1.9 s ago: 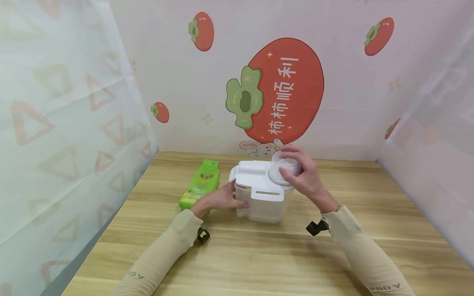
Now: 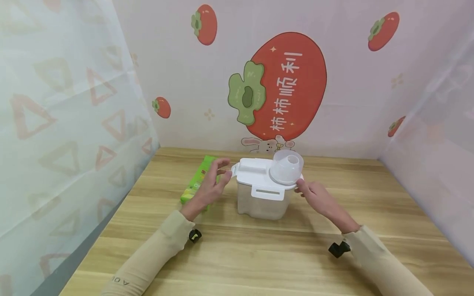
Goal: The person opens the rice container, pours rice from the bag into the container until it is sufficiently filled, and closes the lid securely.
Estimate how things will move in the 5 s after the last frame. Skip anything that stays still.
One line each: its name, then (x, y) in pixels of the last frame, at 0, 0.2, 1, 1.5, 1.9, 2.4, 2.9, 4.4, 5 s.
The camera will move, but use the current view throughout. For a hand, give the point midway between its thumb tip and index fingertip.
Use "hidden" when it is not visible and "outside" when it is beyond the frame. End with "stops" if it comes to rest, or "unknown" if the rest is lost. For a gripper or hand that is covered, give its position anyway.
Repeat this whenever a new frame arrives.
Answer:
left hand: (230, 167) (235, 169) (258, 184) (259, 187) (261, 187) (261, 187) (261, 187) (251, 178) (247, 172)
right hand: (296, 182) (295, 182) (284, 182) (280, 185) (280, 186) (279, 187) (280, 185) (289, 183) (287, 183)

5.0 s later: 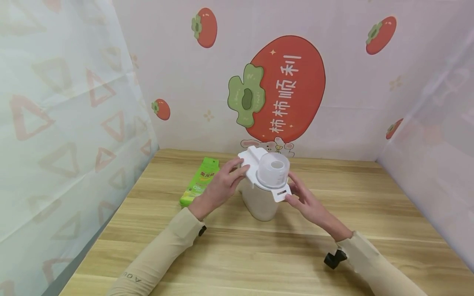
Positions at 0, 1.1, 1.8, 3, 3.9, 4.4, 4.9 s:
left hand: (247, 174) (255, 177) (266, 183) (265, 184) (263, 182) (263, 182) (257, 185)

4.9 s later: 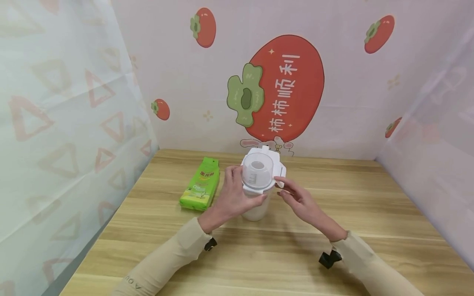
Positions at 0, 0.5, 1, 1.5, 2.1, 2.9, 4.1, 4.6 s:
left hand: (256, 184) (254, 186) (251, 187) (249, 183) (241, 172) (251, 173) stops
right hand: (278, 187) (287, 181) (287, 180) stops

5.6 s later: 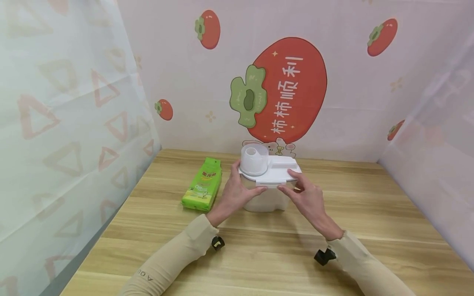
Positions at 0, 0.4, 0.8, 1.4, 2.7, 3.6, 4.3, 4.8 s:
right hand: (285, 181) (285, 181) (285, 181) (285, 182) (299, 171) (297, 177) (289, 184) (284, 188)

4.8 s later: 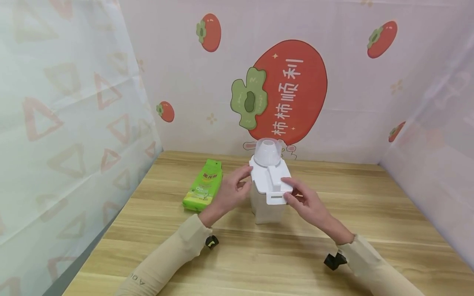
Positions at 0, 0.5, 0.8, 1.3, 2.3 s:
left hand: (254, 175) (267, 186) stops

